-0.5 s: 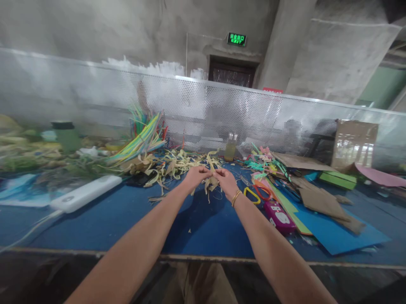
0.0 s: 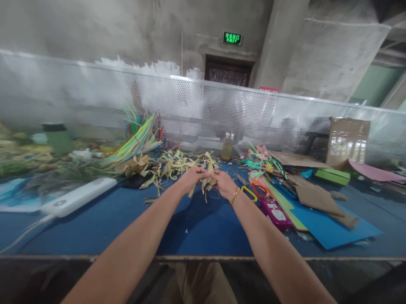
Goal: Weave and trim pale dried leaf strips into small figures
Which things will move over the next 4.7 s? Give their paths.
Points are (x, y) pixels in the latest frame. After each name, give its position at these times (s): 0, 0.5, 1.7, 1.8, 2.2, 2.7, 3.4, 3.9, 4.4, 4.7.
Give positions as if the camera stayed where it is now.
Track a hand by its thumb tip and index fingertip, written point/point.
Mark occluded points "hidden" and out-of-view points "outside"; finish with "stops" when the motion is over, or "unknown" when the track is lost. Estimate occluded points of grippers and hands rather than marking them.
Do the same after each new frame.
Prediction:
bunch of pale dried leaf strips: (209, 172) (184, 168) (202, 177) (198, 176) (189, 173) (218, 160) (191, 170) (213, 162) (227, 158) (226, 159)
left hand: (212, 175)/(207, 177) (182, 148)/(182, 152) (202, 161)/(201, 160) (195, 157)/(194, 158) (161, 155)/(162, 158) (197, 160)/(197, 161) (175, 152)/(174, 154) (145, 154)/(145, 157) (172, 167)/(172, 166) (170, 163)/(171, 163)
right hand: (209, 173)/(211, 176) (239, 166)/(241, 169) (200, 179)/(199, 183) (200, 179)/(199, 185) (202, 180)/(204, 186) (221, 168)/(217, 173) (203, 179)/(203, 186) (217, 170)/(216, 176) (224, 167)/(224, 170) (223, 168)/(224, 171)

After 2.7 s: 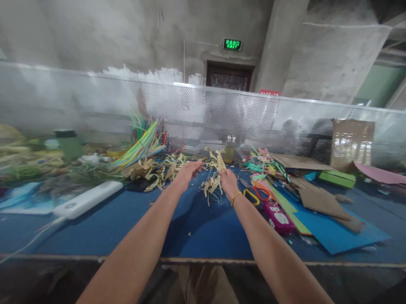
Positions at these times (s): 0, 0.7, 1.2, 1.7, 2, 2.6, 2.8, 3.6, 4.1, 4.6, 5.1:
bunch of pale dried leaf strips: (220, 163) (193, 173) (215, 166) (229, 161) (228, 163) (227, 161) (226, 159) (226, 161) (221, 164) (216, 167) (223, 163)
wide tan dried leaf: hidden hidden hidden hidden hidden (202, 160) (209, 173) (207, 169) (201, 162) (189, 187) (153, 185)
left hand: (200, 163)/(200, 164) (178, 156)/(177, 158) (149, 158)/(150, 161) (176, 170)/(175, 170) (173, 167)/(174, 167) (197, 170)/(195, 164) (204, 174)/(204, 174) (206, 170)/(204, 173) (189, 159)/(187, 161) (202, 176)/(201, 178) (179, 168)/(182, 165)
right hand: (223, 171)/(219, 176) (205, 182)/(206, 190) (220, 173)/(219, 179) (226, 170)/(226, 174) (225, 171)/(226, 174) (221, 168)/(222, 168) (220, 169)/(219, 167) (220, 168)/(218, 166) (218, 170)/(216, 169) (214, 174)/(212, 174) (219, 172)/(216, 171)

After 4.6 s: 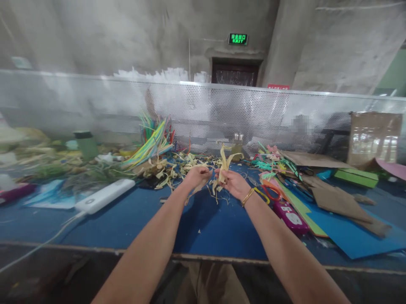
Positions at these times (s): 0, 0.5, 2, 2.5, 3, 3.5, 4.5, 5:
bunch of pale dried leaf strips: (224, 165) (231, 161) (232, 159) (243, 160) (247, 159) (246, 158) (245, 158) (255, 158)
wide tan dried leaf: (198, 185) (162, 183) (165, 183) stops
pale dried leaf strip: hidden hidden hidden (220, 167) (216, 162) (197, 151) (195, 179) (192, 178)
left hand: (210, 174)/(209, 176) (187, 166)/(190, 163) (221, 173)/(219, 169) (211, 172)/(207, 168) (205, 165)/(202, 159) (197, 162)/(197, 157) (195, 179)/(197, 178) (194, 163)/(195, 162)
right hand: (221, 172)/(219, 171) (227, 170)/(224, 169) (228, 166)/(224, 165) (239, 163)/(236, 161) (242, 161)/(240, 159) (243, 162)/(240, 159) (240, 162)/(238, 160) (248, 163)/(247, 165)

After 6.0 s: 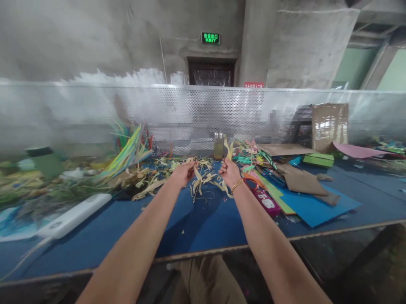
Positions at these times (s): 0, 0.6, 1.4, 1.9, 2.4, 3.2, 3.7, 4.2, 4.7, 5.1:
bunch of pale dried leaf strips: (229, 154) (243, 151) (205, 163) (205, 167) (208, 166) (212, 164) (213, 162) (219, 160) (210, 164) (209, 163)
curled pale dried leaf strip: (225, 187) (222, 188) (197, 168) (191, 170) (189, 170) (190, 168) (191, 168) (200, 162) (186, 162) (193, 160)
left hand: (194, 163)/(196, 164) (219, 186)/(225, 183) (197, 166)/(192, 167) (175, 161)/(168, 161) (165, 160)/(160, 161) (157, 158)/(155, 162) (155, 156)/(155, 163) (190, 163)/(191, 166) (192, 166)/(193, 164) (196, 168)/(196, 171)
right hand: (226, 158)/(226, 161) (238, 156)/(237, 158) (199, 174)/(204, 175) (198, 178)/(206, 177) (200, 176)/(208, 177) (203, 173)/(208, 175) (204, 170)/(207, 174) (208, 166)/(213, 170) (203, 170)/(205, 173) (206, 168)/(205, 171)

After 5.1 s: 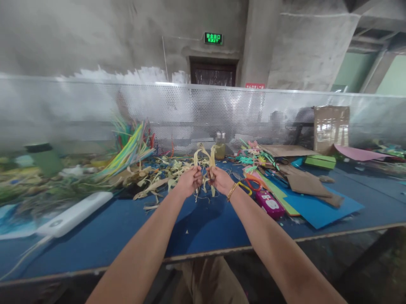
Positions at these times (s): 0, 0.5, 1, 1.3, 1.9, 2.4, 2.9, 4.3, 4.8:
bunch of pale dried leaf strips: (213, 163) (208, 166) (204, 168) (203, 166) (197, 163) (213, 173) (217, 172) (206, 167) (212, 170)
left hand: (200, 167)/(200, 170) (198, 169)/(200, 167) (204, 170)/(205, 169) (207, 172)/(209, 169) (205, 170)/(204, 172) (214, 180)/(210, 184) (210, 181)/(205, 186) (208, 175)/(207, 178) (208, 174)/(210, 175)
right hand: (210, 167)/(208, 170) (205, 171)/(208, 171) (204, 172)/(205, 175) (205, 174)/(206, 173) (206, 168)/(208, 170) (216, 158)/(216, 165) (235, 156)/(233, 161) (206, 168)/(205, 174) (212, 163)/(211, 165)

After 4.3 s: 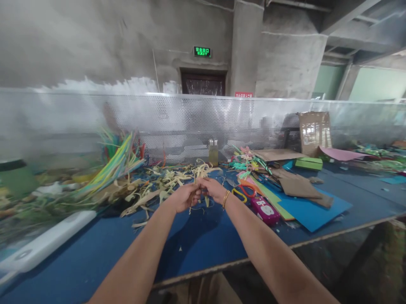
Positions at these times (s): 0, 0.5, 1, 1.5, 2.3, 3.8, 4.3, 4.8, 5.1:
bunch of pale dried leaf strips: (200, 177) (206, 179) (207, 177) (206, 177) (204, 177) (202, 176) (212, 175) (208, 179) (203, 179)
left hand: (201, 184)/(201, 188) (201, 184)/(204, 184) (206, 189)/(200, 191) (195, 183)/(191, 185) (201, 187)/(201, 190) (201, 187)/(199, 185) (191, 185)/(194, 186) (205, 188)/(201, 193) (201, 186)/(198, 191)
right hand: (199, 178)/(199, 184) (206, 171)/(204, 173) (203, 174)/(204, 177) (203, 176)/(205, 175) (206, 176)/(207, 177) (200, 181)/(204, 183) (212, 173)/(209, 173) (205, 173)/(208, 176) (206, 171)/(209, 180)

